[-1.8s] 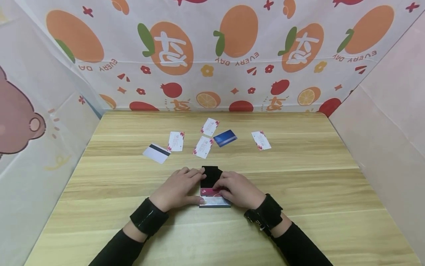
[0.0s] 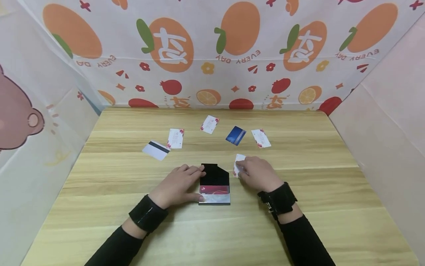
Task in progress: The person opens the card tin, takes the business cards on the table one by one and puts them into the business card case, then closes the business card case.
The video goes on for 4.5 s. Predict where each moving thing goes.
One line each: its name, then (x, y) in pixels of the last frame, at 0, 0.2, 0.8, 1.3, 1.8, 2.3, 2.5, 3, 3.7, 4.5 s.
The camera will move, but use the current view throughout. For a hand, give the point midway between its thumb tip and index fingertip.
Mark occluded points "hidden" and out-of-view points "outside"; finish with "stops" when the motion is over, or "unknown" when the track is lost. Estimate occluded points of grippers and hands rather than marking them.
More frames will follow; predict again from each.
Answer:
white floral business card: (239, 165) (241, 169) (244, 173) (244, 158) (240, 163) (241, 166) (241, 166) (240, 159) (214, 178) (213, 186)
right hand: (226, 169) (228, 170) (230, 170) (234, 157) (235, 165) (232, 164) (231, 165) (231, 159) (208, 172) (204, 180)

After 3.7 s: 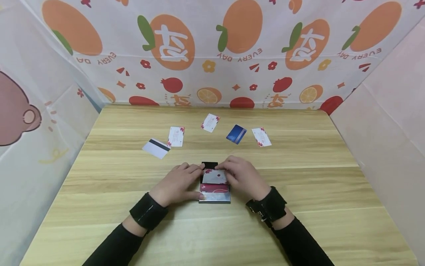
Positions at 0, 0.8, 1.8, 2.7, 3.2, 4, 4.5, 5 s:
white floral business card: (215, 177) (214, 185) (213, 190) stops
white floral business card: (176, 136) (176, 136) (176, 136) (176, 136) (176, 135) (223, 140) (248, 150) (250, 151)
silver card with magnetic stripe: (157, 149) (157, 149) (157, 149) (157, 149) (156, 149) (209, 154) (231, 165) (229, 160)
right hand: (209, 170) (205, 179) (204, 187) (176, 160) (156, 157) (209, 160) (234, 162) (240, 152)

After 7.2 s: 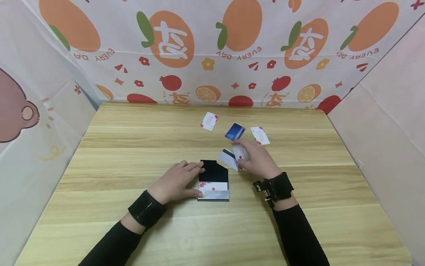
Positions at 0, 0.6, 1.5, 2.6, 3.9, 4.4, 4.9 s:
white floral business card: (240, 155) (230, 162) (215, 176) (213, 187) stops
right hand: (223, 151) (219, 153) (207, 170) (206, 183) (206, 176) (222, 158) (227, 155)

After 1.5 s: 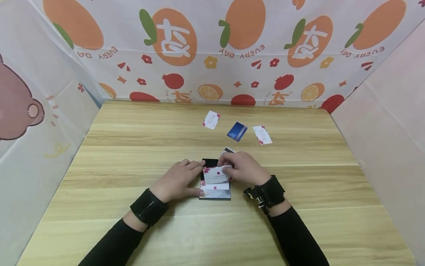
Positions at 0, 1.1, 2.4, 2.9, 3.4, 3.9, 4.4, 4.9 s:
white floral business card: (217, 174) (214, 186) stops
silver card with magnetic stripe: (229, 151) (229, 151) (229, 151) (232, 157) (236, 155) stops
right hand: (209, 169) (207, 182) (208, 174) (224, 157) (229, 154) (231, 150) (229, 158) (227, 158)

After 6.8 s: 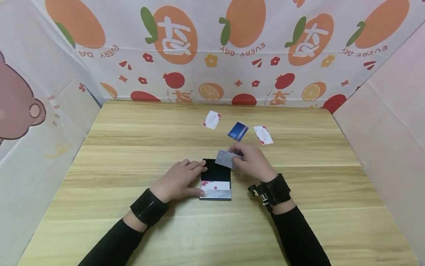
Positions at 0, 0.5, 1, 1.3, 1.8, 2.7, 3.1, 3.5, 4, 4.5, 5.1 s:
silver card with magnetic stripe: (228, 160) (218, 172) (215, 177) (215, 180) (215, 184) stops
white floral business card: (264, 134) (264, 134) (264, 134) (264, 134) (264, 134) (264, 134) (264, 134) (264, 134) (264, 134) (258, 136) (230, 156)
right hand: (219, 156) (207, 168) (203, 172) (202, 175) (202, 181) (201, 183) (201, 182) (201, 182) (226, 155) (236, 151) (219, 167)

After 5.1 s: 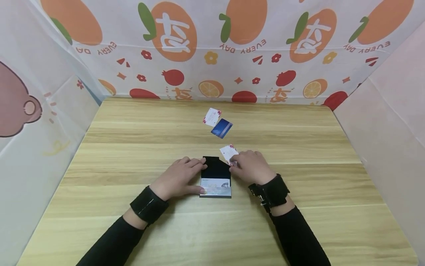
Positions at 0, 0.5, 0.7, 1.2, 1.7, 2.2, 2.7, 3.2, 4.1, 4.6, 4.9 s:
white floral business card: (230, 154) (237, 161) (239, 163) (241, 161) (241, 151) (240, 154) (239, 158) (239, 157) (243, 159) (241, 160) (242, 153)
right hand: (219, 166) (227, 167) (225, 165) (229, 153) (231, 144) (225, 155) (229, 154) (231, 154) (232, 159) (232, 161) (233, 151)

